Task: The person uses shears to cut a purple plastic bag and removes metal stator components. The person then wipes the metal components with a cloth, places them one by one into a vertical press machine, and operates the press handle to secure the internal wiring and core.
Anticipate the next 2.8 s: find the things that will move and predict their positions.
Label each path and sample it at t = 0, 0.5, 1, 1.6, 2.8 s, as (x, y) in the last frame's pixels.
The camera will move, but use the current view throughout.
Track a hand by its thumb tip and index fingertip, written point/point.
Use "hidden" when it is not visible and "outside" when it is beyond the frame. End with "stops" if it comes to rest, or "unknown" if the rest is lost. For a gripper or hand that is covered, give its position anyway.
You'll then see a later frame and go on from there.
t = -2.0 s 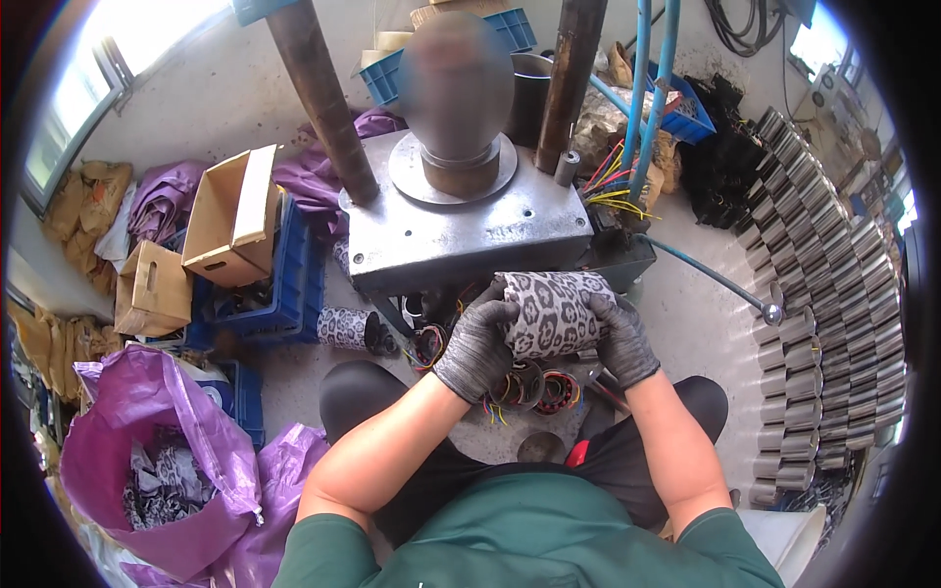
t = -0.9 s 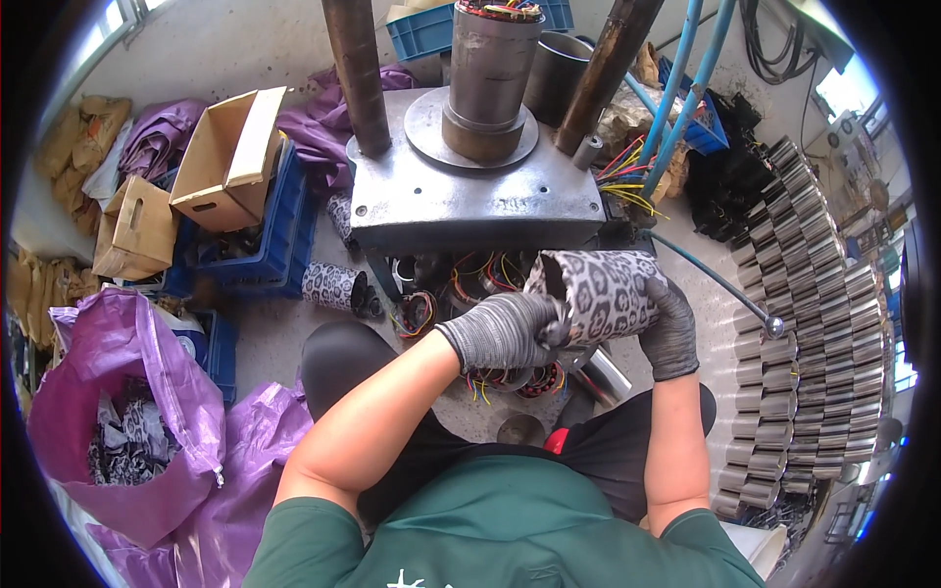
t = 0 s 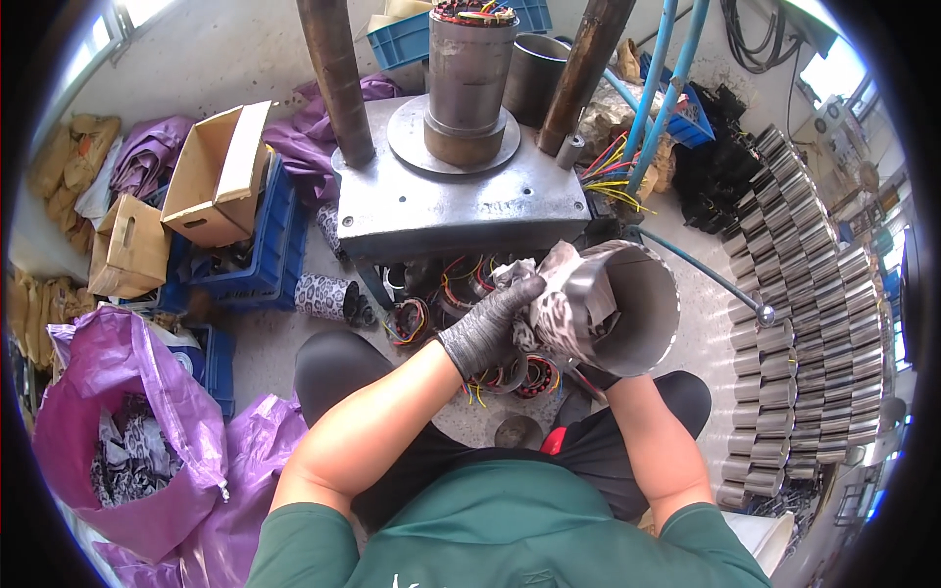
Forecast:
steel cylinder sleeve: (617, 309) (336, 195) (262, 355) hidden (262, 367)
leopard-print cloth: (550, 306) (302, 239) (265, 355) (277, 333) (312, 354)
left hand: (540, 277)/(561, 272) (263, 269)/(277, 222) (276, 346)/(256, 341) (265, 301)/(260, 290) (334, 321)/(331, 329)
right hand: (577, 293)/(590, 260) (649, 266)/(639, 256) (618, 266)/(610, 259) (603, 261)/(594, 256) (587, 272)/(579, 268)

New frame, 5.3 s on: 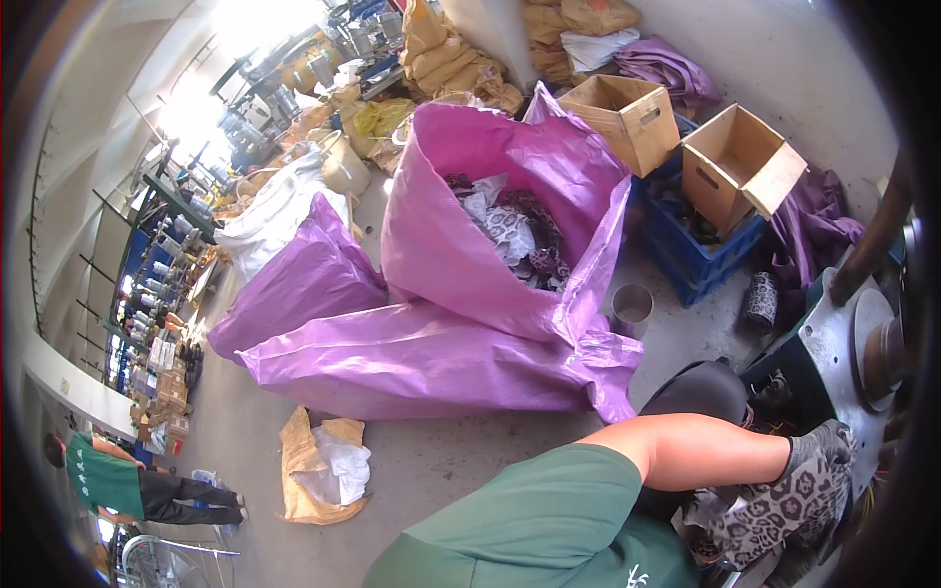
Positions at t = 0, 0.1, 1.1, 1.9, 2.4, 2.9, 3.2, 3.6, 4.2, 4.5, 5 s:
leopard-print cloth: (720, 517) (718, 523) (729, 513) hidden hidden (718, 486) (797, 234) (667, 341) (660, 321) (705, 260) (677, 321)
steel cylinder sleeve: (787, 500) (788, 514) hidden hidden hidden hidden (740, 383) (667, 388) hidden hidden hidden
leopard-print cloth: (787, 497) (788, 514) (819, 477) hidden hidden (724, 334) (743, 352) (688, 373) (696, 337) (742, 283) (774, 296)
left hand: (844, 461)/(848, 448) (842, 463)/(853, 439) (828, 487)/(847, 469) unknown

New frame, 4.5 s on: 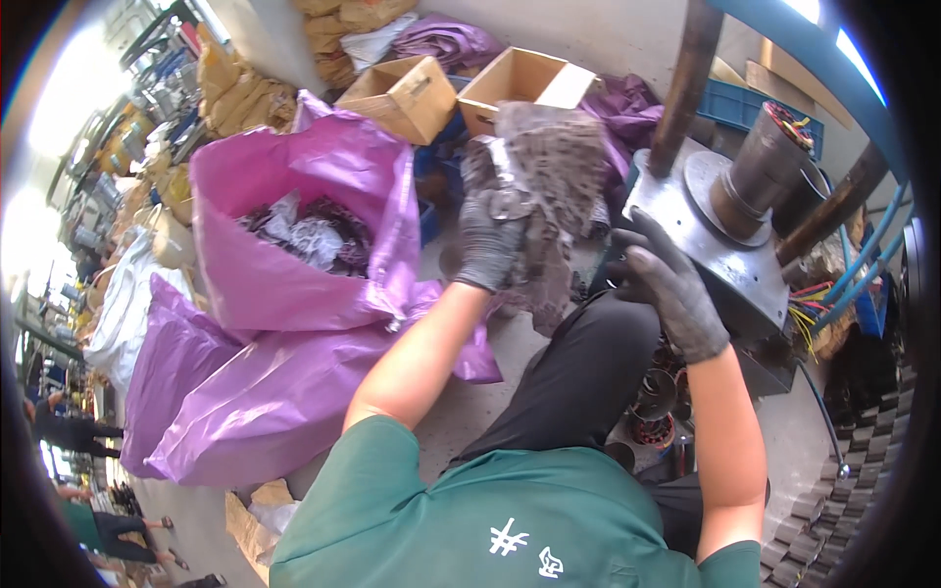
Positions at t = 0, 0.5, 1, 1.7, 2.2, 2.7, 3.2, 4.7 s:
leopard-print cloth: (507, 191) (503, 256) (478, 242) (410, 154) (384, 300) (344, 258) (355, 253) hidden
leopard-print cloth: (556, 198) (591, 196) (549, 196) (422, 130) (389, 281) (348, 250) (353, 243) hidden
open purple plastic bag of rags: (306, 228) (306, 228) (306, 228) (306, 228) (319, 228) (307, 229) (326, 227) (340, 211)
left hand: (527, 207)/(521, 208) (573, 249)/(552, 222) (525, 262)/(516, 244) (423, 188)/(413, 161) (396, 306)/(395, 289) (341, 261)/(327, 247) (383, 276)/(377, 268) (721, 337)/(739, 322)
right hand: (646, 253)/(638, 225) (583, 218)/(565, 218) (568, 215)/(554, 212) (482, 204)/(463, 210) (408, 261)/(447, 240) (418, 259)/(414, 248) (428, 269)/(419, 262) (760, 364)/(777, 328)

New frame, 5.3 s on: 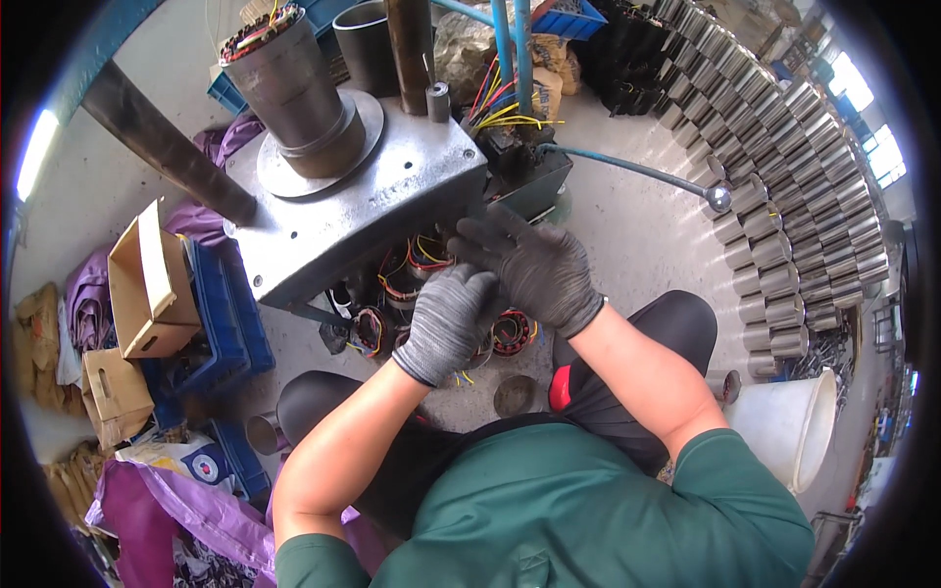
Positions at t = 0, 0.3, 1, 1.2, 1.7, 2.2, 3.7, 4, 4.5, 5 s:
shiny steel cylinder sleeve: hidden (559, 306) (580, 305) (531, 265) (425, 274) (207, 232) (201, 16) outside outside (239, 2)
blue press lever with ball knob: (635, 166) (635, 166) (635, 166) (635, 166) (635, 166) (619, 143) hidden hidden (600, 119) (606, 120)
left hand: (496, 304)/(492, 283) (472, 283)/(461, 258) (431, 279)/(419, 255) (466, 301)/(450, 245) (463, 311)/(427, 285) (210, 288)/(234, 256) (137, 31)/(143, 51) outside/(168, 11) outside outside/(193, 7)
right hand: (546, 233)/(493, 209) (508, 233)/(498, 226) (565, 298)/(566, 293) (560, 282)/(559, 273) (589, 268)/(575, 246) (698, 135)/(698, 111) (647, 36)/(656, 21) (647, 38)/(652, 21) (656, 36)/(655, 30) (655, 46)/(649, 41)

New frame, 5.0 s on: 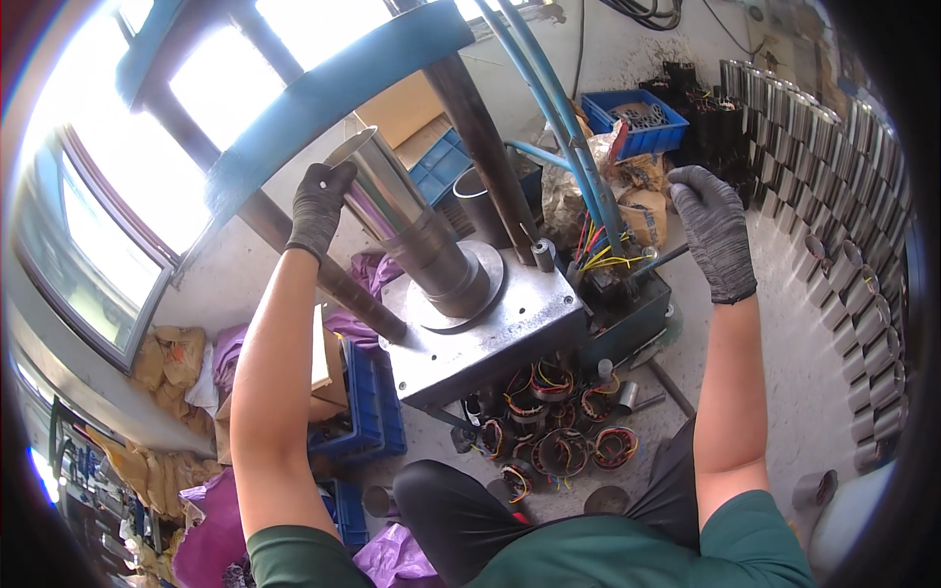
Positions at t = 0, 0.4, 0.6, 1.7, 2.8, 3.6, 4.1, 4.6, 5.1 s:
blue press lever with ball knob: (665, 257) (672, 280) (667, 294) (678, 329) (678, 317) (667, 254) (672, 313) (673, 320) (677, 321)
left hand: (351, 168)/(340, 176) (395, 264)/(374, 255) (464, 324)/(438, 310) (477, 317)/(445, 293) (479, 318)/(456, 295) (485, 317)/(465, 295) (483, 318)/(464, 299) stops
right hand: (676, 185)/(672, 180) (696, 246)/(697, 242) (709, 328)/(693, 308) (700, 399)/(713, 394) (715, 373)/(709, 367) (678, 176)/(684, 176) (711, 365)/(706, 357) (705, 383)/(712, 377) (704, 380)/(717, 376)

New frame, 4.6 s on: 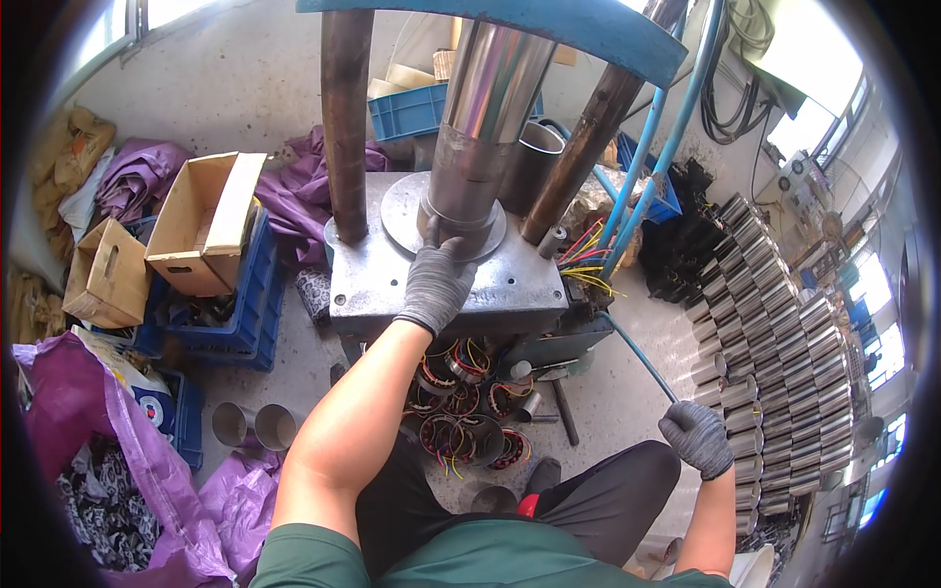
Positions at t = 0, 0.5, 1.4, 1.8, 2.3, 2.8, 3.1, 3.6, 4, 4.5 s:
right hand: (665, 425)/(670, 421) (664, 421)/(673, 422) (668, 417)/(677, 417) (674, 414)/(672, 403) (680, 408)/(677, 400) (677, 418)/(672, 412) stops

